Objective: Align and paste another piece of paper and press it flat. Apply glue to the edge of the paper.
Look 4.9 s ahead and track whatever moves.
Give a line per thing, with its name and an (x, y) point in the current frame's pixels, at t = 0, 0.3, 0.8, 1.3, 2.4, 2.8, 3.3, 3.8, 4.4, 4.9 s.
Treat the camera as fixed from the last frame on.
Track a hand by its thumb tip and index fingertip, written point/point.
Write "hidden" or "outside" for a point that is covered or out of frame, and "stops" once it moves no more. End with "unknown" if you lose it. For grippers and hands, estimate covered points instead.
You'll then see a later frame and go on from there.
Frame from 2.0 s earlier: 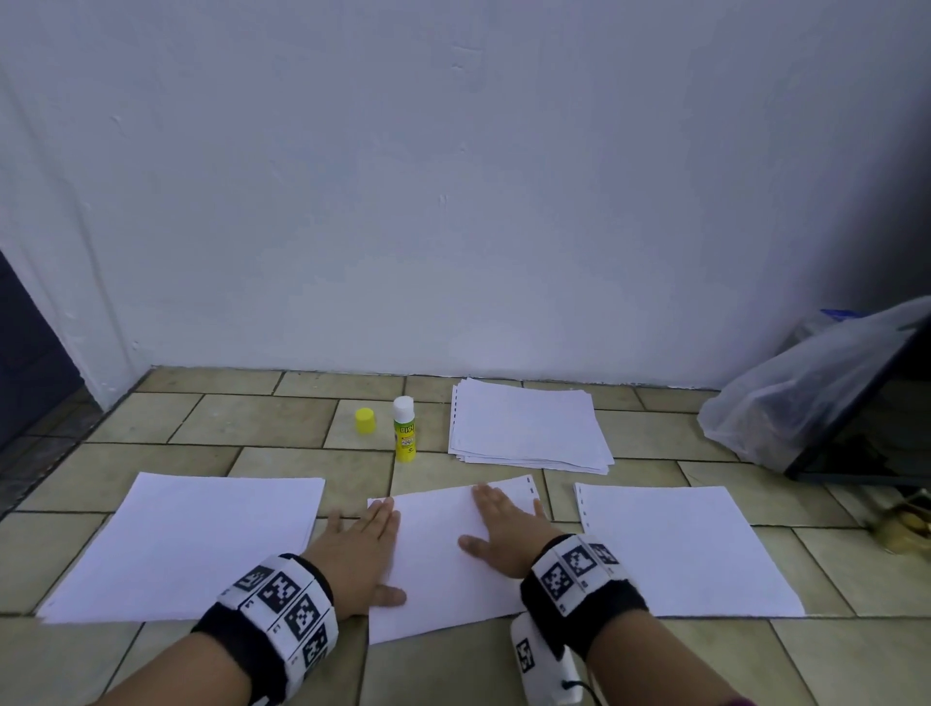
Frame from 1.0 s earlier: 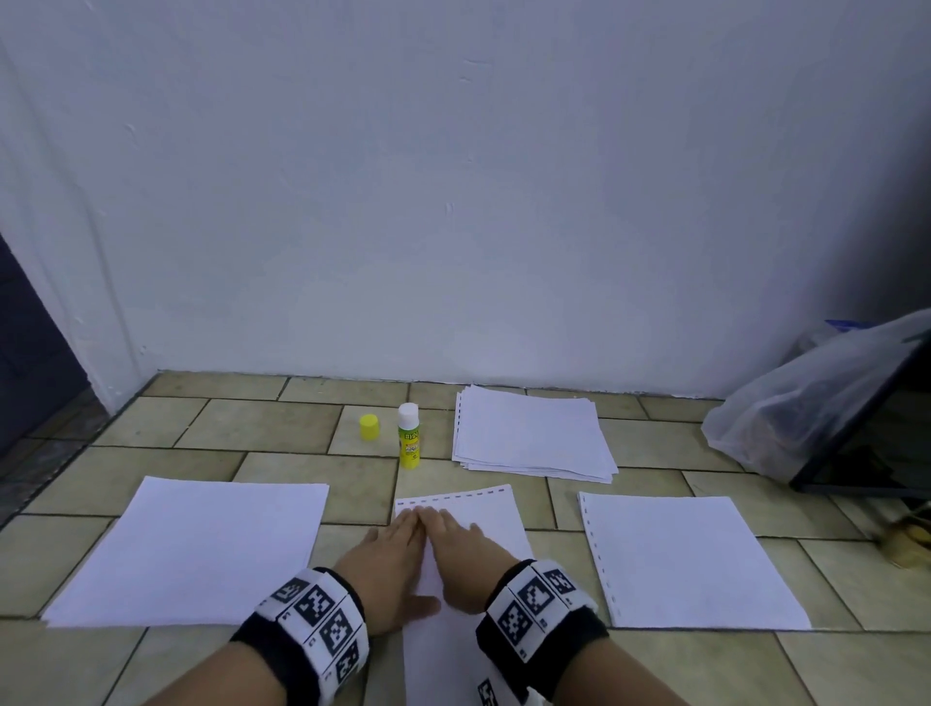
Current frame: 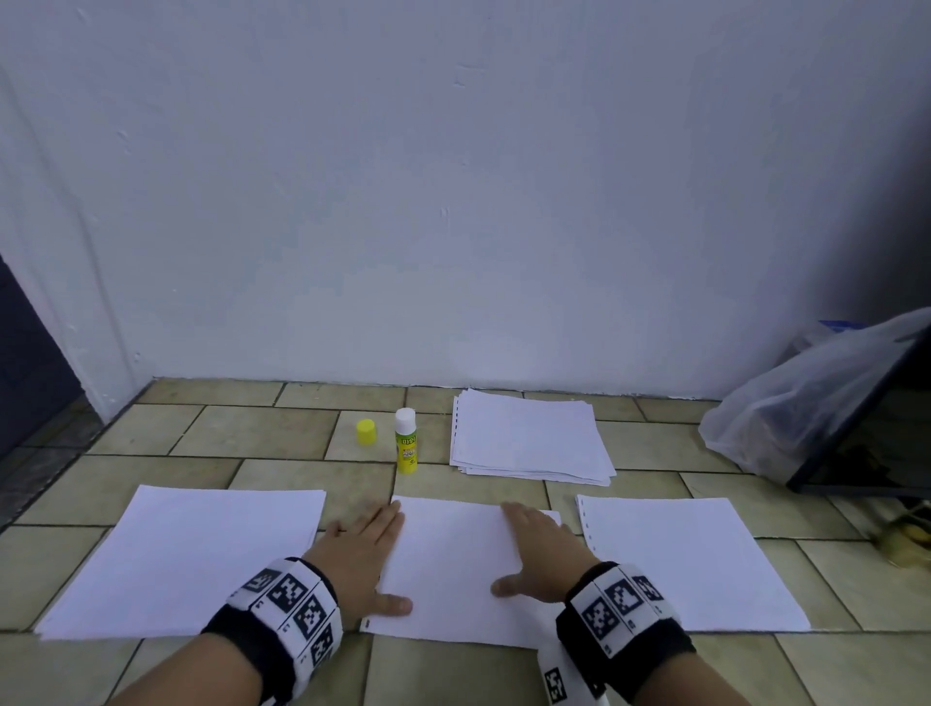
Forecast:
white perforated paper sheet: (465, 571) (467, 568) (474, 562) (553, 448) (526, 431) stops
white perforated paper sheet: (191, 559) (191, 559) (191, 559) (191, 559) (191, 559) (191, 559) (191, 559) (195, 557) (379, 564) (422, 563)
left hand: (417, 603)/(401, 506) (417, 603)/(389, 507) (414, 604)/(388, 507) (409, 596)/(391, 509) (408, 601)/(391, 506) (411, 599)/(390, 507) (366, 567)/(351, 488) (284, 585)/(269, 499) (466, 577)/(435, 551) (432, 587)/(476, 548)
right hand: (490, 583)/(502, 491) (505, 595)/(540, 486) (528, 584)/(527, 555) (629, 481)/(609, 462) (579, 450)/(568, 442) (602, 539)/(591, 468) (607, 595)/(604, 506) (603, 590)/(605, 500) (605, 600)/(599, 554) (599, 577)/(596, 559)

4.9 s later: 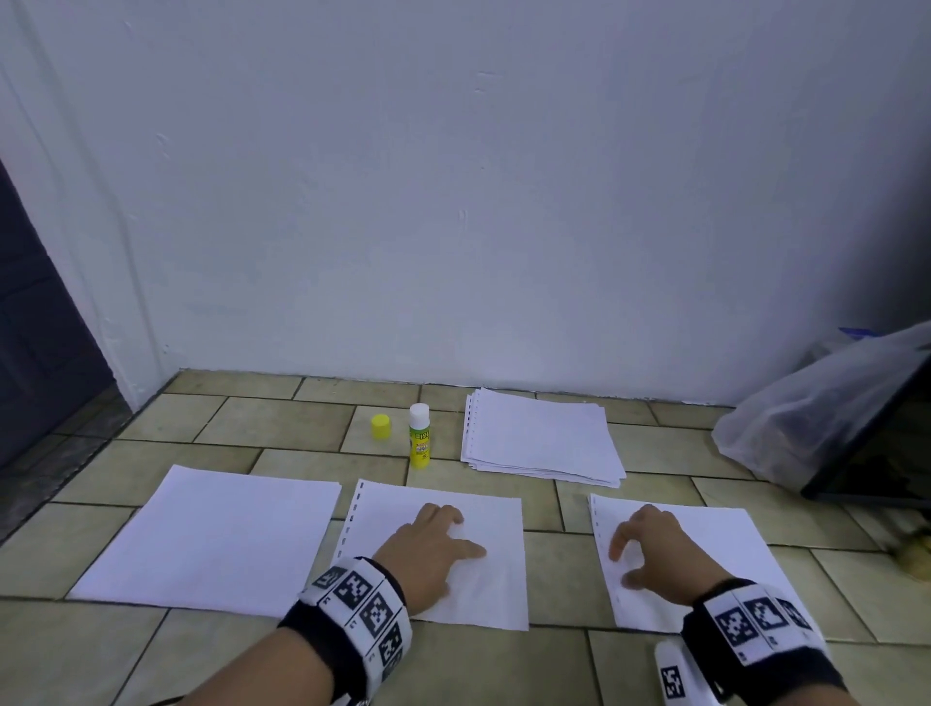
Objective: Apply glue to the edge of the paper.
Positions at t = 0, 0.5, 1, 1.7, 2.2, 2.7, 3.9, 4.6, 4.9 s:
yellow glue stick: (419, 435) (419, 435) (440, 434) (517, 465) (531, 522) (553, 479) (488, 499) (547, 490) (540, 474)
white perforated paper sheet: (432, 555) (435, 556) (438, 554) (439, 557) (442, 556) (439, 600) (452, 582) (463, 584) (448, 585)
left hand: (441, 578)/(485, 543) (466, 603)/(482, 545) (469, 600)/(475, 544) (485, 597)/(489, 533) (436, 550)/(490, 532) (450, 616)/(460, 530) (435, 598)/(451, 516) (440, 587)/(474, 526) (454, 604)/(462, 532)
right hand: (607, 577)/(605, 558) (464, 452)/(465, 441) (438, 431)/(447, 427) (508, 472)/(514, 452) (527, 530)/(523, 503) (544, 485)/(556, 465) (491, 505)/(479, 482) (539, 488)/(540, 468) (535, 470)/(540, 453)

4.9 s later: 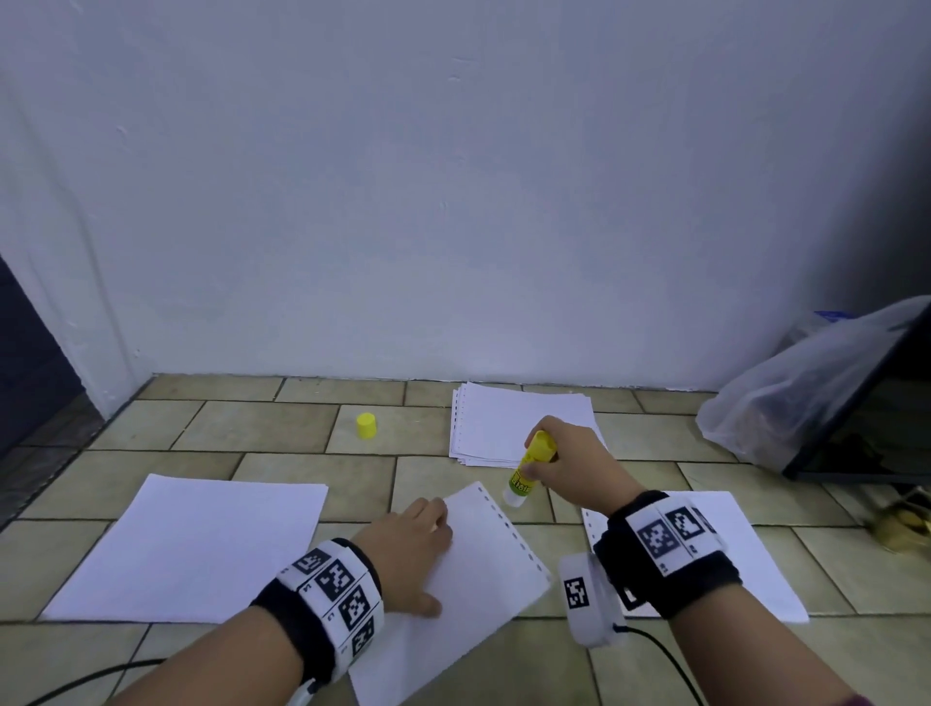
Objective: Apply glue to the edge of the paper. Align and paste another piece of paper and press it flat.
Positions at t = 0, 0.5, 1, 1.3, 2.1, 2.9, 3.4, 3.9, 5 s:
yellow glue stick: (529, 467) (470, 461) (531, 511) (543, 483) (439, 456) (565, 511) (474, 432) (417, 422) (415, 419)
white perforated paper sheet: (441, 582) (440, 577) (434, 577) (434, 601) (461, 563) (464, 571) (460, 558) (454, 561) (467, 552)
left hand: (447, 602)/(453, 529) (440, 604)/(449, 519) (429, 586)/(446, 521) (447, 611)/(437, 524) (423, 563)/(413, 519) (414, 572)/(425, 509) (396, 566)/(405, 492) (392, 570)/(402, 493) (401, 569)/(412, 515)
right hand: (524, 463)/(528, 446) (466, 461)/(469, 445) (526, 509)/(523, 488) (538, 479)/(543, 463) (434, 460)/(437, 441) (560, 514)/(557, 495) (464, 445)/(469, 433) (417, 430)/(426, 410) (612, 582)/(616, 520)

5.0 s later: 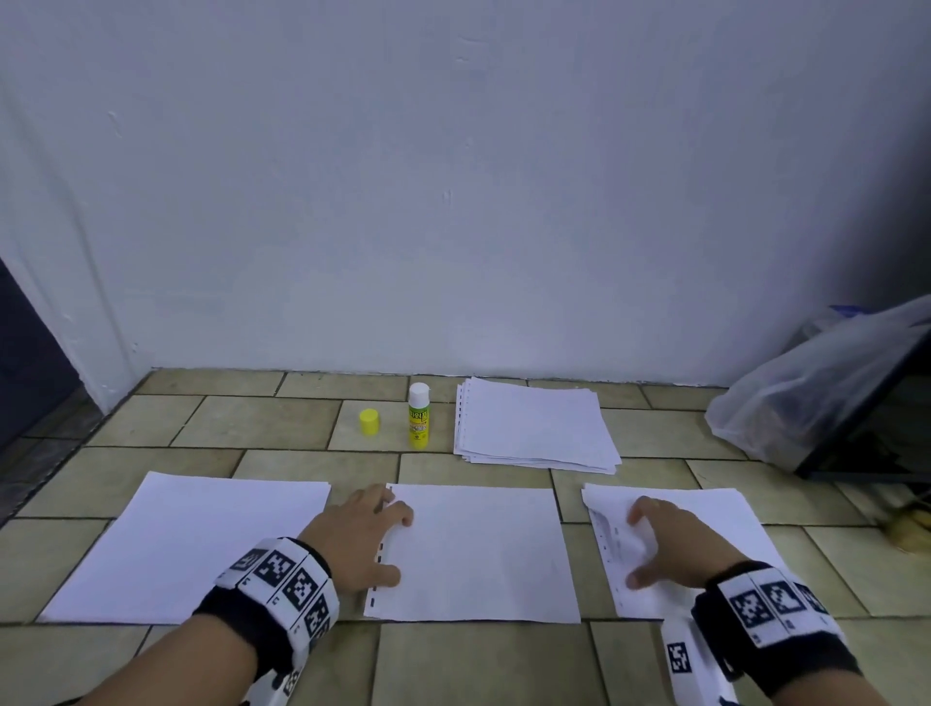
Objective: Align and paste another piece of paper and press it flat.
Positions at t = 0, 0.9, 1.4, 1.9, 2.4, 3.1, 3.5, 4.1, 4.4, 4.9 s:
white perforated paper sheet: (689, 549) (480, 546) (483, 549) (477, 549) (477, 550) (476, 546) (477, 550) (478, 549) (476, 550) (470, 551)
left hand: (406, 569)/(417, 513) (406, 563)/(406, 499) (395, 580)/(398, 515) (389, 592)/(395, 524) (390, 592)/(395, 526) (375, 600)/(395, 527) (382, 590)/(380, 528) (388, 595)/(395, 497) (387, 598)/(392, 502) (389, 589)/(393, 495)
right hand: (621, 583)/(625, 519) (417, 549)/(435, 519) (413, 555)/(433, 518) (397, 572)/(417, 527) (395, 576)/(418, 525) (382, 560)/(419, 521) (401, 574)/(421, 519) (394, 561)/(421, 519) (416, 547)/(425, 501) (487, 563)/(518, 479)

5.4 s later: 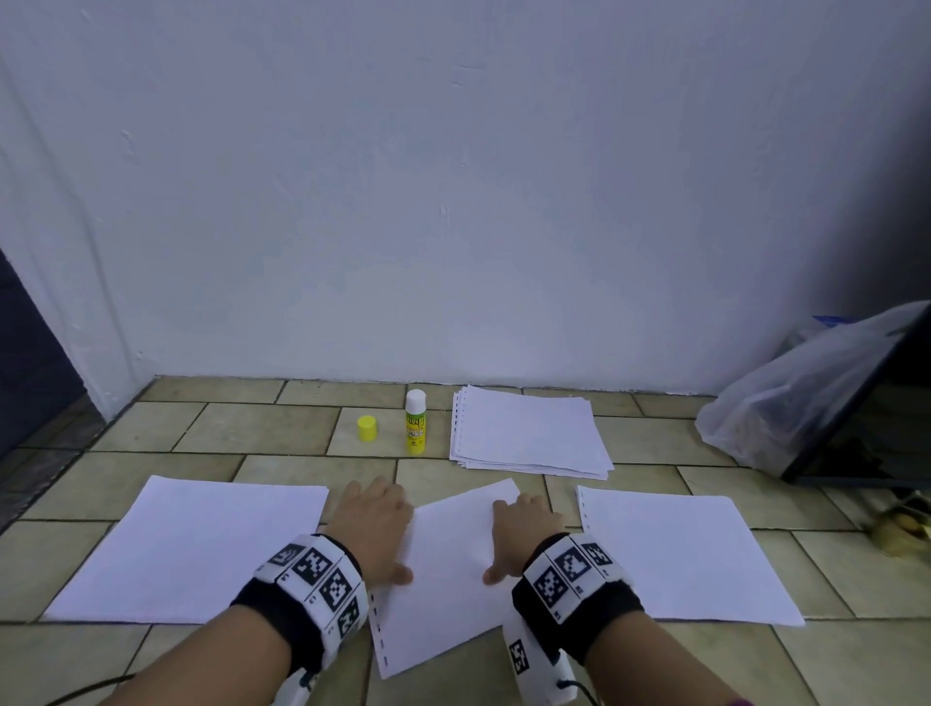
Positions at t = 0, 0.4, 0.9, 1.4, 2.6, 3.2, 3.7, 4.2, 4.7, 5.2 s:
white perforated paper sheet: (454, 572) (451, 594) (451, 584) (458, 588) (451, 572) (463, 594) (465, 584) (464, 556) (472, 556) (485, 540)
left hand: (416, 561)/(405, 515) (423, 574)/(424, 544) (419, 597)/(402, 495) (425, 558)/(392, 517) (422, 555)/(394, 507) (435, 589)/(426, 498) (427, 556)/(414, 520) (413, 591)/(400, 496) stops
right hand: (484, 573)/(507, 512) (422, 571)/(446, 515) (423, 553)/(426, 493) (461, 556)/(461, 497) (484, 554)/(499, 493) (439, 565)/(421, 496) (472, 560)/(497, 506) (470, 564)/(475, 490) (503, 580)/(536, 475) (556, 555)/(541, 543)

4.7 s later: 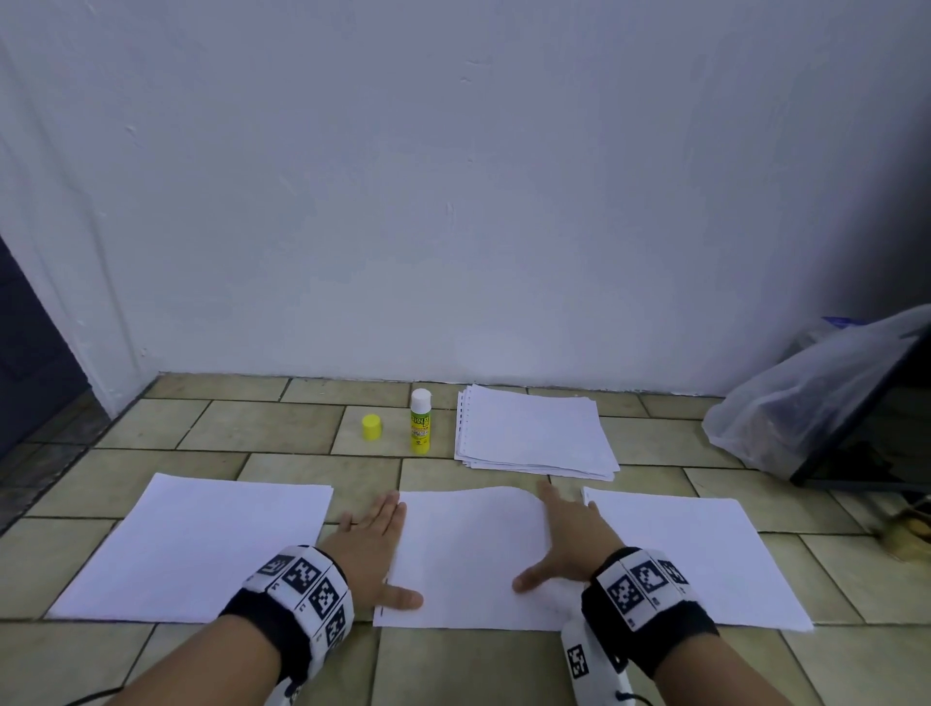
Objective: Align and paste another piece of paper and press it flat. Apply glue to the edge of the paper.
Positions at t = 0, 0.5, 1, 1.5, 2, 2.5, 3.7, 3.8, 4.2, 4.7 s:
white perforated paper sheet: (477, 558) (491, 542) (552, 410) (525, 429) (534, 429) stops
white perforated paper sheet: (198, 544) (198, 544) (198, 544) (198, 544) (198, 544) (198, 544) (403, 549) (404, 549) (413, 549) (425, 549)
left hand: (422, 598)/(399, 498) (420, 597)/(399, 498) (420, 599)/(402, 497) (417, 601)/(401, 500) (417, 605)/(400, 499) (417, 588)/(403, 502) (505, 569)/(460, 526) (487, 556)/(455, 529) (453, 573)/(461, 520) (444, 579)/(467, 521)
right hand: (508, 581)/(541, 475) (562, 557)/(548, 545) (626, 441)/(601, 424) (566, 456)/(569, 445) (584, 469)/(579, 419) (618, 599)/(612, 497) (618, 599)/(611, 517) (619, 597)/(615, 524) (617, 592)/(629, 583) (539, 503)/(552, 509)

